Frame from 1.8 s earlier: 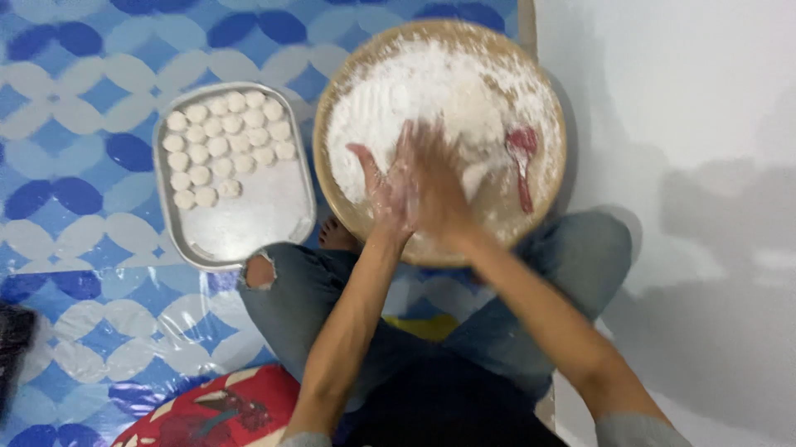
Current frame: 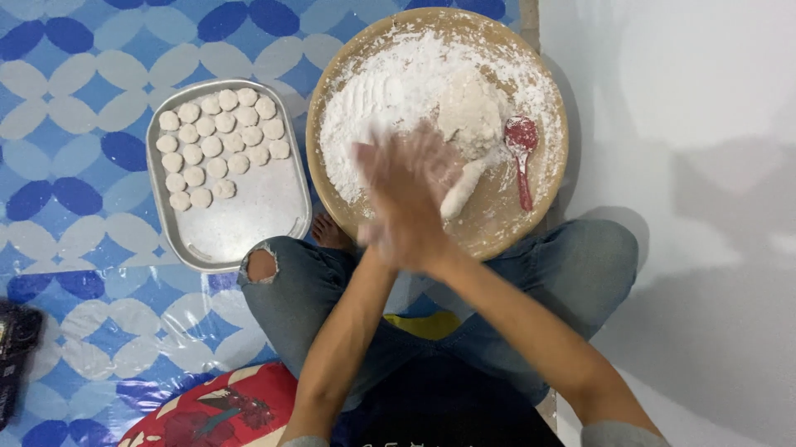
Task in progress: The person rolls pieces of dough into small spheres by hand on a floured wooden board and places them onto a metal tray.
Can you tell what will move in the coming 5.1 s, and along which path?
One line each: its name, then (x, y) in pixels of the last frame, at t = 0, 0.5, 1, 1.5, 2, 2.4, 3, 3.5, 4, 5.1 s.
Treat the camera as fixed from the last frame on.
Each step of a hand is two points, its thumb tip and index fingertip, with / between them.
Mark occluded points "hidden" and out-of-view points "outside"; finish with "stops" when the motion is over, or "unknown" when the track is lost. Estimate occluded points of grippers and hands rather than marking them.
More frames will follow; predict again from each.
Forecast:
small white dough piece: hidden hidden (402, 149) (399, 152) (402, 78) (431, 88) hidden hidden hidden hidden
left hand: (392, 143)/(393, 115) (346, 147)/(403, 119) (398, 156)/(404, 136) (377, 146)/(396, 128) (354, 48)/(384, 56) (377, 88)/(373, 79) (374, 117)/(373, 97) (386, 156)/(366, 120) (362, 146)/(369, 104) (373, 156)/(367, 126)
right hand: (375, 160)/(378, 104) (365, 230)/(354, 148) (436, 114)/(438, 43) (409, 162)/(395, 143) (402, 100)/(396, 57) (433, 97)/(421, 75) (419, 96)/(411, 70) (429, 117)/(418, 89) (408, 144)/(394, 115) (392, 143)/(387, 122)

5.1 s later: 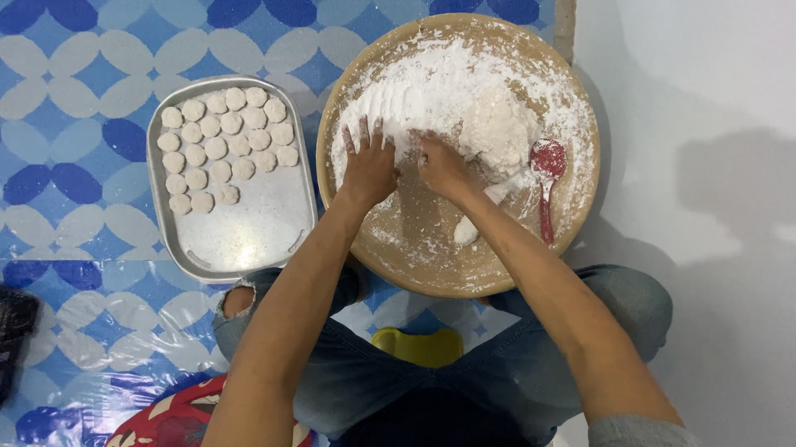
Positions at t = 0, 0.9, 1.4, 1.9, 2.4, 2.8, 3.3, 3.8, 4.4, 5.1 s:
small white dough piece: hidden hidden hidden hidden hidden hidden hidden hidden (439, 140) (465, 179)
left hand: (400, 176)/(395, 143) (388, 164)/(397, 139) (389, 169)/(396, 143) (400, 161)/(405, 133) (410, 170)/(419, 140) (402, 168)/(406, 137) (398, 168)/(400, 134) (405, 163)/(408, 144) (442, 162)/(434, 126) (477, 181)/(478, 171)
right hand: (421, 163)/(417, 139) (427, 176)/(417, 163) (433, 179)/(411, 152) (432, 185)/(422, 156) (444, 153)/(427, 121) (448, 159)/(422, 127) (442, 165)/(424, 130) (445, 179)/(428, 158) (479, 183)/(457, 145) (466, 202)/(467, 166)

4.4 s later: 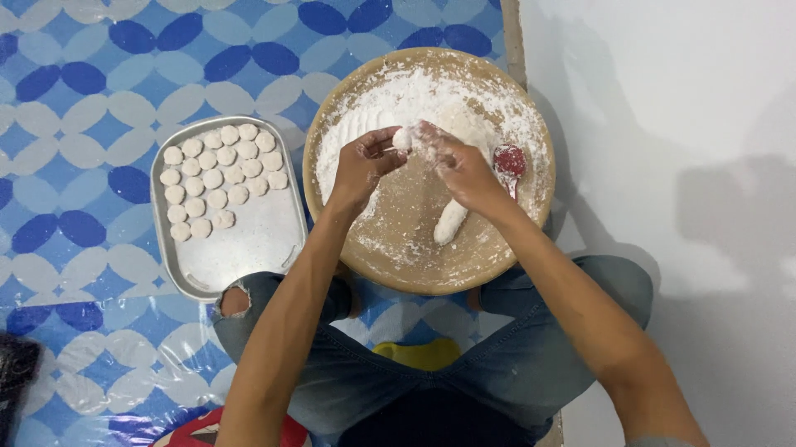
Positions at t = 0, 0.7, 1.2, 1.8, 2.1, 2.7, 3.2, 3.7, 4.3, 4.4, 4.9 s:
small white dough piece: (402, 139) (422, 163) (431, 157) (431, 155) (434, 155) (430, 158) (431, 155) (435, 156) (434, 152) (433, 155) (434, 160)
left hand: (405, 156)/(397, 129) (431, 162)/(434, 158) (429, 158)/(426, 153) (425, 156)/(425, 160) (429, 160)/(428, 160) (419, 161)/(409, 146) (423, 157)/(414, 140) (423, 162)/(415, 147) (418, 157)/(415, 149) (425, 162)/(422, 153) (431, 172)/(428, 158)
right hand: (439, 171)/(416, 141) (426, 184)/(422, 152) (434, 169)/(436, 139) (433, 161)/(438, 140) (444, 156)/(448, 144) (443, 151)/(445, 139) (436, 173)/(444, 143) (450, 157)/(451, 141) (451, 150)/(450, 139) (450, 149)/(450, 142) (446, 154)/(448, 147)

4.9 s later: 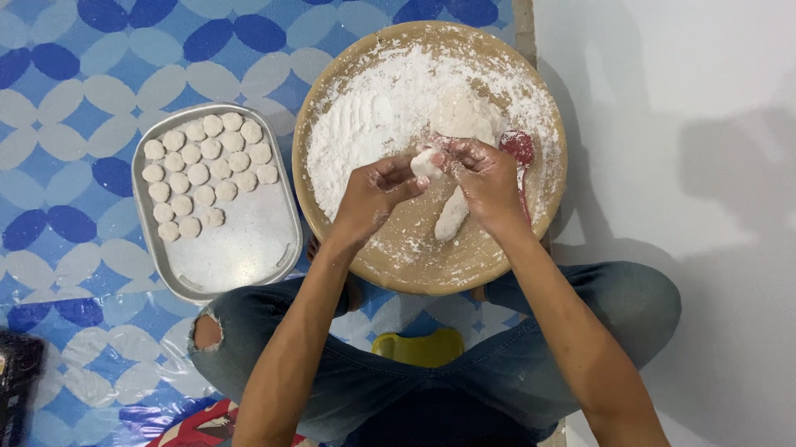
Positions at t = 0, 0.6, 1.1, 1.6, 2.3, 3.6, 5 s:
small white dough piece: (427, 164) (429, 160) (423, 159) (416, 156) (417, 155) (411, 163) (395, 149)
left hand: (424, 177)/(420, 161) (416, 176)/(414, 160) (417, 173)/(408, 140) (406, 161)/(400, 143) (410, 164)/(402, 155) (404, 160)/(398, 148) (395, 145)/(387, 130)
right hand: (440, 158)/(442, 149) (444, 153)/(450, 147) (435, 161)/(441, 147) (434, 161)/(440, 149) (439, 155)/(446, 140) (424, 161)/(432, 150) (422, 160)/(427, 134)

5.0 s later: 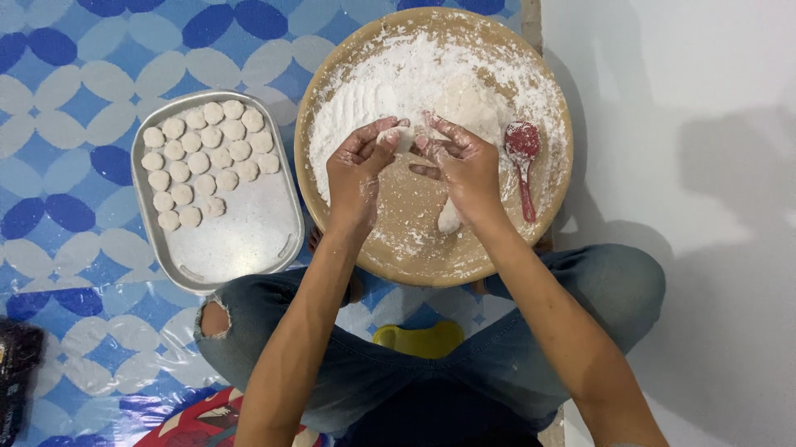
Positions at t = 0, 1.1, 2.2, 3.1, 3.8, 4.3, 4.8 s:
small white dough piece: (397, 139) (400, 137) (392, 159) (381, 146) (363, 149) (210, 142) (212, 191)
left hand: (397, 135)/(388, 120) (392, 139)/(382, 121) (381, 156)/(376, 143) (377, 150)/(365, 134) (365, 167)/(349, 134) (214, 160)/(204, 131) (198, 197)/(191, 190)
right hand: (424, 151)/(429, 125) (436, 134)/(446, 117) (412, 159)/(424, 135) (396, 156)/(408, 130) (379, 150)/(390, 128) (239, 140)/(248, 127) (237, 188)/(233, 176)

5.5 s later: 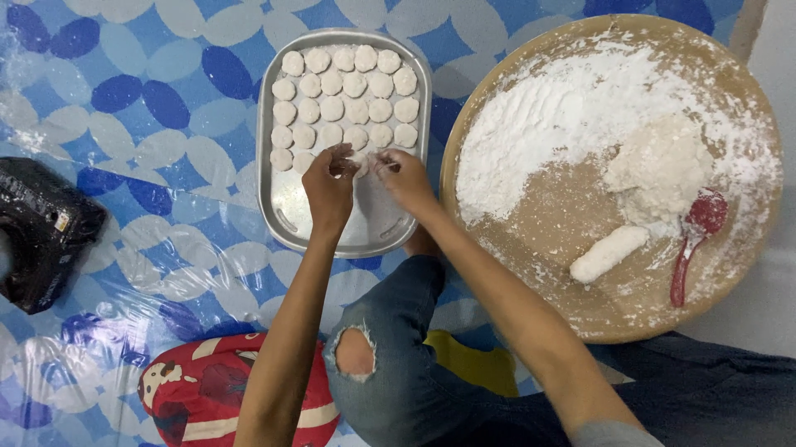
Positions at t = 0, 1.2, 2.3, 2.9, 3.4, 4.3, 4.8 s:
small white dough piece: (361, 164) (378, 175) stops
left hand: (357, 164)/(351, 149) outside/(785, 228) (654, 187)/(645, 174) (664, 208)/(653, 186) (675, 218)/(655, 204) (655, 219)/(635, 227) (634, 205)/(626, 218)
right hand: (379, 164)/(376, 157) outside (744, 247)/(776, 194) (690, 231)/(627, 207) (742, 251)/(690, 226) (649, 267)/(666, 217) (652, 255)/(673, 209)

